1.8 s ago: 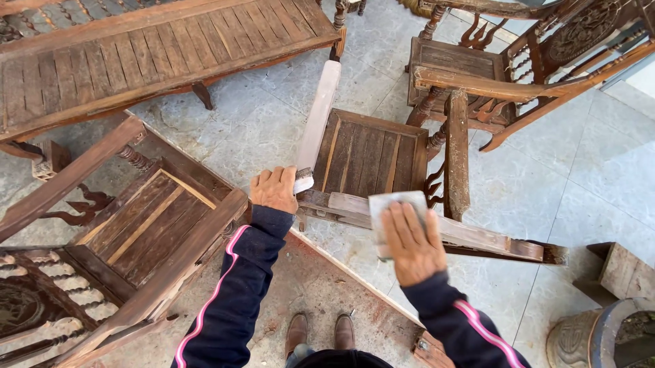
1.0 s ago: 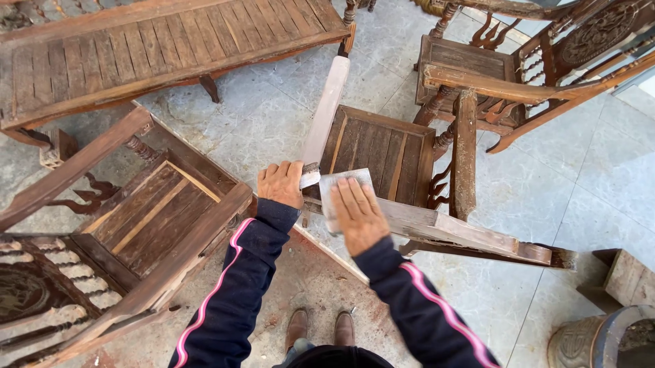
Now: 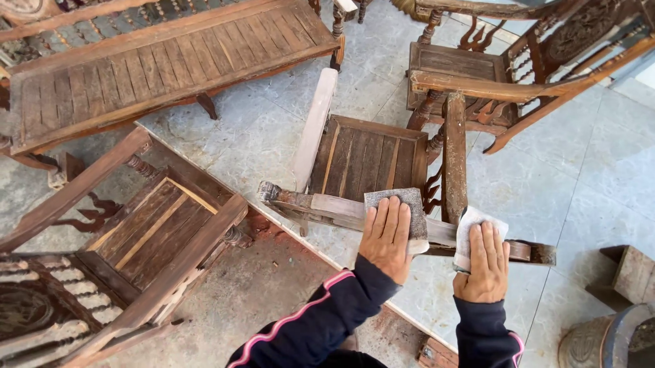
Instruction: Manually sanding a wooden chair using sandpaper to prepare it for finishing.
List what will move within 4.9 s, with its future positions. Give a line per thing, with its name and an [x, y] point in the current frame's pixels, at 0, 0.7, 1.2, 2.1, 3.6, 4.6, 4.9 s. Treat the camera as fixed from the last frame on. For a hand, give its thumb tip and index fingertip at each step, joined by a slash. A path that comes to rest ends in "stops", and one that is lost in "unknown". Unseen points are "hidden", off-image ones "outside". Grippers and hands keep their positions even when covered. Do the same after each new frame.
dark gray sandpaper piece: [397, 213] [390, 205] [407, 209] [387, 202] [347, 200] [333, 193] [335, 191]
white sandpaper piece: [480, 237] [467, 225] [468, 226] [468, 224] [468, 229] [418, 221] [445, 230]
left hand: [401, 242]/[396, 206] [405, 235]/[400, 198] [419, 233]/[411, 202] [392, 213]/[381, 194] [362, 221]/[355, 189] [346, 216]/[342, 185] [346, 216]/[341, 185]
right hand: [474, 270]/[478, 228] [466, 253]/[462, 215] [467, 250]/[463, 214] [467, 249]/[463, 213] [465, 253]/[462, 213] [414, 240]/[418, 214] [439, 246]/[434, 221]

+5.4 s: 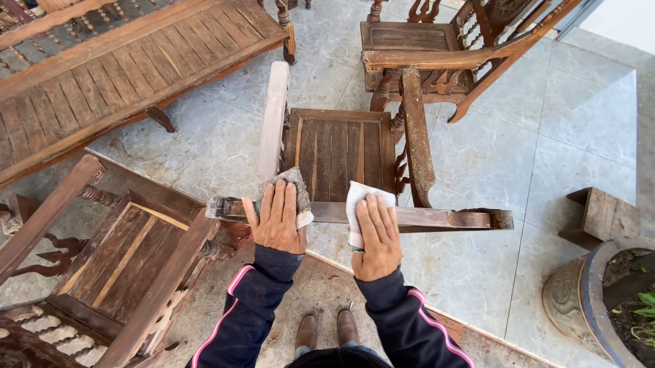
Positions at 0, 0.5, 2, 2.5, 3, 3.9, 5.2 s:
dark gray sandpaper piece: [285, 195] [287, 194] [313, 200] [312, 199] [312, 202] [349, 193] [353, 193]
white sandpaper piece: [370, 212] [384, 212] [368, 212] [371, 215] [425, 219] [429, 210] [433, 210]
left hand: [304, 214]/[290, 186] [304, 214]/[290, 186] [326, 228]/[322, 193] [326, 232]/[322, 194] [335, 229]/[326, 193] [364, 231]/[356, 194] [367, 220]/[360, 189]
right hand: [373, 227]/[372, 203] [399, 228]/[386, 203] [381, 234]/[375, 202] [387, 239]/[381, 206] [419, 242]/[412, 210] [420, 240]/[423, 203] [424, 240]/[425, 205]

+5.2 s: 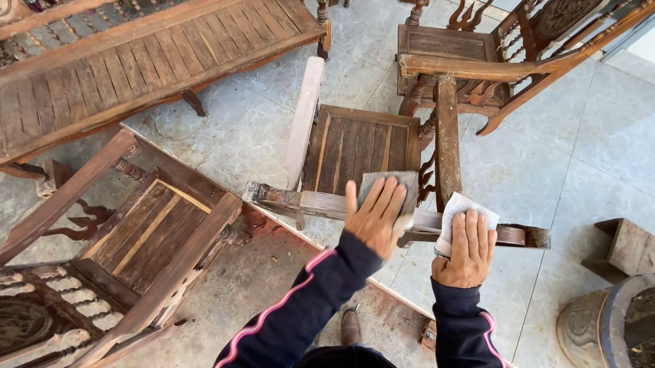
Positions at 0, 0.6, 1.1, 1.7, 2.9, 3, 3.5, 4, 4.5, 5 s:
dark gray sandpaper piece: [389, 196] [348, 207] [320, 196] [330, 213] [377, 200] [385, 200] [381, 208] [373, 210] [355, 197] [332, 194]
white sandpaper piece: [467, 223] [464, 226] [470, 223] [469, 224] [471, 222] [470, 224] [466, 223] [468, 223] [439, 221] [392, 213]
left hand: [400, 225]/[396, 193] [364, 231]/[361, 202] [346, 222]/[338, 192] [348, 225]/[335, 198] [401, 223]/[388, 199] [407, 214]/[392, 192] [403, 234]/[389, 202] [393, 233]/[372, 202] [373, 226]/[367, 194] [341, 219]/[333, 185]
right hand: [454, 252]/[460, 217] [454, 256]/[458, 219] [457, 252]/[462, 217] [459, 253]/[462, 218] [458, 249]/[465, 217] [458, 251]/[465, 218] [456, 251]/[459, 216] [455, 246]/[461, 217] [424, 242]/[418, 213] [399, 237]/[393, 207]

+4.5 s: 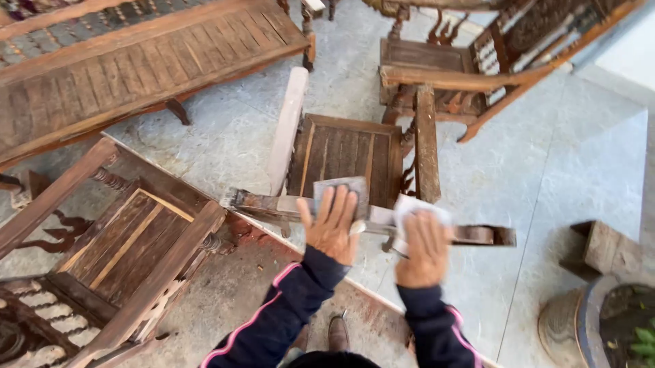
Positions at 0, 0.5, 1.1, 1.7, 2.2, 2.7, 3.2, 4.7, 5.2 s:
dark gray sandpaper piece: [341, 200] [319, 198] [280, 179] [281, 171] [280, 169] [279, 168] [276, 167] stops
white sandpaper piece: [421, 223] [376, 215] [320, 202] [339, 210] [342, 210] [333, 211] [317, 206] [305, 199] [322, 210]
left hand: [358, 229]/[352, 197] [327, 222]/[320, 190] [280, 193]/[272, 165] [272, 173]/[272, 166] [273, 169]/[273, 165] [271, 169]/[271, 171] [267, 167]/[268, 173] stops
right hand: [407, 244]/[401, 216] [383, 239]/[376, 210] [336, 217]/[318, 195] [346, 235]/[328, 214] [346, 234]/[329, 210] [340, 231]/[320, 211] [325, 232]/[306, 211] [320, 213]/[298, 199] [331, 230]/[317, 204]

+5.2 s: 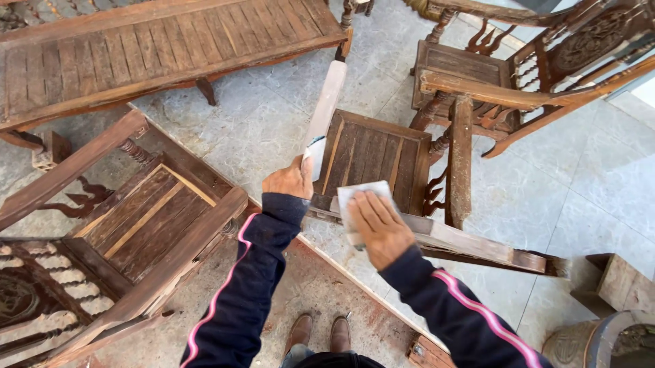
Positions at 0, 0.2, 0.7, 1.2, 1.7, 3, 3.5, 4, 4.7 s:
dark gray sandpaper piece: [314, 157] [314, 157] [311, 159] [304, 154] [393, 204] [390, 200] stops
white sandpaper piece: [365, 209] [424, 220] [441, 228] [469, 247] [446, 240] [473, 248] [478, 251] [439, 245] [443, 229]
left hand: [309, 159]/[306, 158] [310, 157]/[304, 159] [306, 159]/[300, 161] [309, 171]/[305, 153] [404, 235]/[408, 202] [395, 230]/[401, 200] stops
right hand: [371, 230]/[362, 202] [421, 242]/[408, 214] [437, 240]/[428, 210] [466, 271]/[458, 242] [440, 262]/[444, 227] [451, 263]/[457, 236] [457, 270]/[467, 239] [440, 271]/[448, 238] [442, 261]/[450, 223]

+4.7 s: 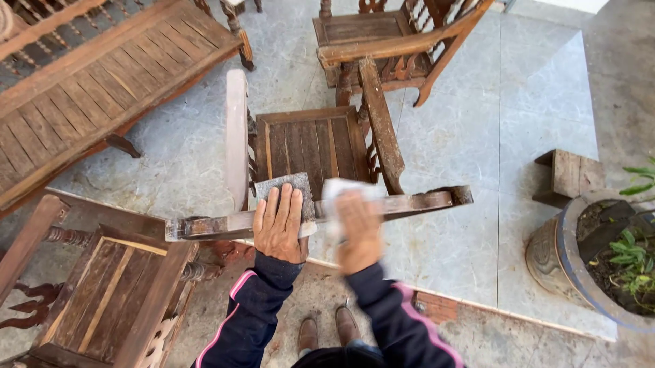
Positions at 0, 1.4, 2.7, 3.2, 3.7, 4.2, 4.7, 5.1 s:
white sandpaper piece: [350, 203] [393, 205] [366, 204] [350, 212] [367, 206] [397, 186] [405, 211] [408, 196]
right hand: [363, 233]/[351, 196] [378, 229]/[365, 201] [358, 231]/[349, 202] [362, 231]/[345, 207] [366, 227]/[353, 201] [388, 218]/[387, 184] [401, 226]/[401, 200] [404, 216]/[399, 193]

